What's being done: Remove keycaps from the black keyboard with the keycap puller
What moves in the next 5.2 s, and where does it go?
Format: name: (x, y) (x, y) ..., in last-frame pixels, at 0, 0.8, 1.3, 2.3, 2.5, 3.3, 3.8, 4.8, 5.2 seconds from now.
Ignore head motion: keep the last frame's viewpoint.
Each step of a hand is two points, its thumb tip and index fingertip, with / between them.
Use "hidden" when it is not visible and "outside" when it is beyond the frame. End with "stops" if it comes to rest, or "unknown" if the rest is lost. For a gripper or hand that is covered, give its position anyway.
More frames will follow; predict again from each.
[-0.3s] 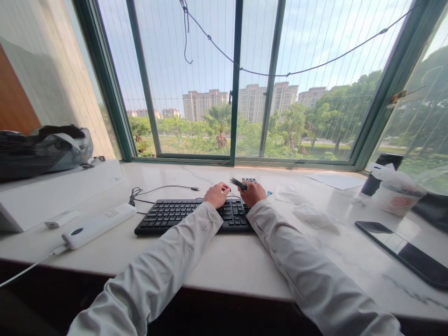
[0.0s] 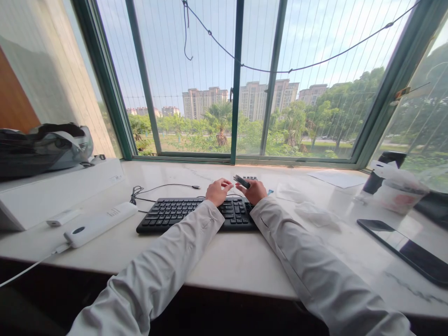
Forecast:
dark keycap puller tool: (243, 182) (246, 182) (246, 182) (243, 185) (248, 182) (250, 189) stops
black keycap: hidden hidden hidden (232, 187) (230, 186) (234, 174) (239, 176) stops
left hand: (232, 185)/(231, 186) (234, 185)/(234, 184) (236, 188)/(235, 184) (234, 192)/(234, 186) (233, 189)/(232, 185) (234, 177)/(235, 176) (238, 177)/(240, 176) stops
right hand: (237, 186)/(238, 184) (236, 187)/(237, 184) (237, 187)/(238, 185) (245, 187)/(247, 185) (252, 187)/(253, 184) (255, 196)/(254, 191) stops

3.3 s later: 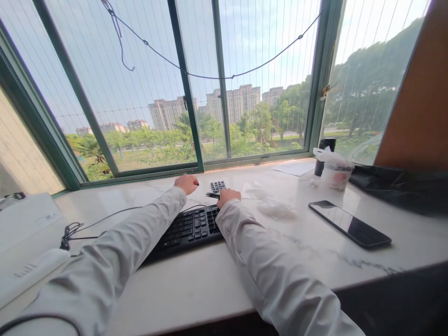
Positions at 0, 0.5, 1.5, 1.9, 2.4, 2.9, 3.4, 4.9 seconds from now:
black keycap: (197, 184) (206, 184) stops
left hand: (197, 187)/(198, 185) (205, 185)/(207, 184) (207, 185)/(207, 184) (208, 184)/(208, 183) (207, 185)/(207, 185) (208, 184)/(208, 184) (206, 185)/(207, 184) (203, 181)/(202, 179)

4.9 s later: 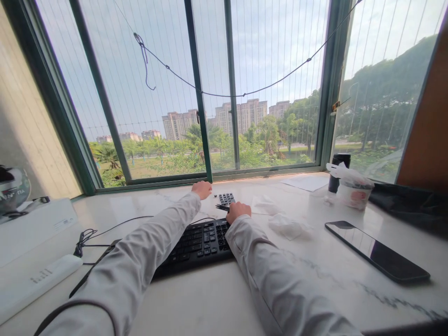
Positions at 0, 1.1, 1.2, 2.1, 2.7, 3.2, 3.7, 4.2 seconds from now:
dark keycap puller tool: (224, 208) (225, 195) (223, 195) (219, 196) (216, 198) (220, 196) (217, 196) (207, 196)
left hand: (212, 193)/(211, 191) (203, 222)/(205, 224) stops
right hand: (230, 214)/(231, 211) (216, 189)/(219, 202) (214, 190)/(218, 203) (210, 199)/(216, 204) (208, 198)/(211, 205) (213, 194)/(215, 204) (209, 194)/(212, 204) (197, 198)/(204, 208)

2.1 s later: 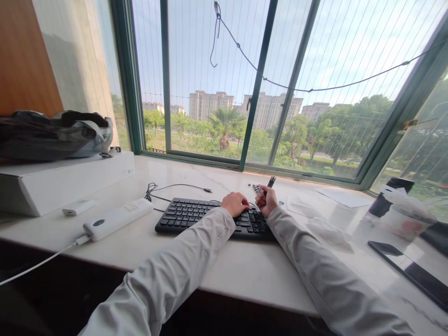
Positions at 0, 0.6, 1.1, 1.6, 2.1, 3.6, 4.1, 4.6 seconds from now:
dark keycap puller tool: (270, 186) (264, 186) (268, 186) (265, 185) (256, 183) (257, 188) (265, 185) (257, 191)
left hand: (250, 208)/(249, 207) (249, 208)/(249, 206) (249, 208)/(249, 207) (250, 208)/(249, 206) (248, 207)/(248, 206) (251, 208)/(247, 207) (251, 208)/(248, 207) (246, 196)/(247, 195)
right hand: (259, 186)/(265, 192) (255, 184)/(258, 191) (260, 182)/(262, 192) (257, 181)/(258, 192) (248, 182)/(251, 192) (246, 187)/(251, 199) (254, 182)/(260, 194) (250, 196)/(254, 198)

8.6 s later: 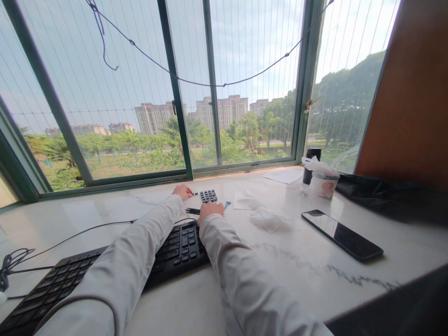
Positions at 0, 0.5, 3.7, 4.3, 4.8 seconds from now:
dark keycap puller tool: (195, 211) (195, 211) (197, 210) (207, 191) (208, 196)
left hand: (193, 197)/(192, 195) (193, 197)/(192, 194) (179, 214)/(182, 211) (188, 226)/(190, 224) (190, 230)/(192, 226)
right hand: (201, 216)/(202, 211) (201, 216)/(201, 210) (202, 215)/(205, 209) (196, 187)/(199, 199) (199, 193)/(200, 203)

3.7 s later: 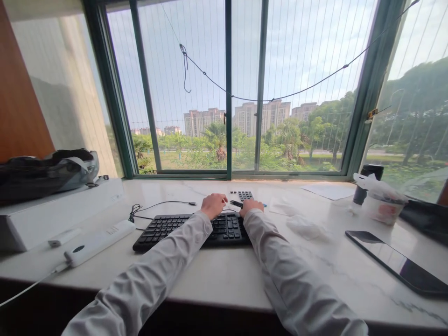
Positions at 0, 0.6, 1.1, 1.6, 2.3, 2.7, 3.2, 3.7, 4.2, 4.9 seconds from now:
dark keycap puller tool: (238, 204) (249, 190) (250, 194) (246, 193) (245, 193) (244, 192) (236, 193) (236, 194) stops
left hand: (225, 204)/(227, 203) (232, 214)/(233, 214) stops
right hand: (242, 210)/(244, 205) (241, 186)/(242, 195) (242, 190)/(243, 199) (238, 192)/(240, 200) (236, 194)/(240, 201) (234, 193)/(239, 201) (226, 194)/(232, 203) unknown

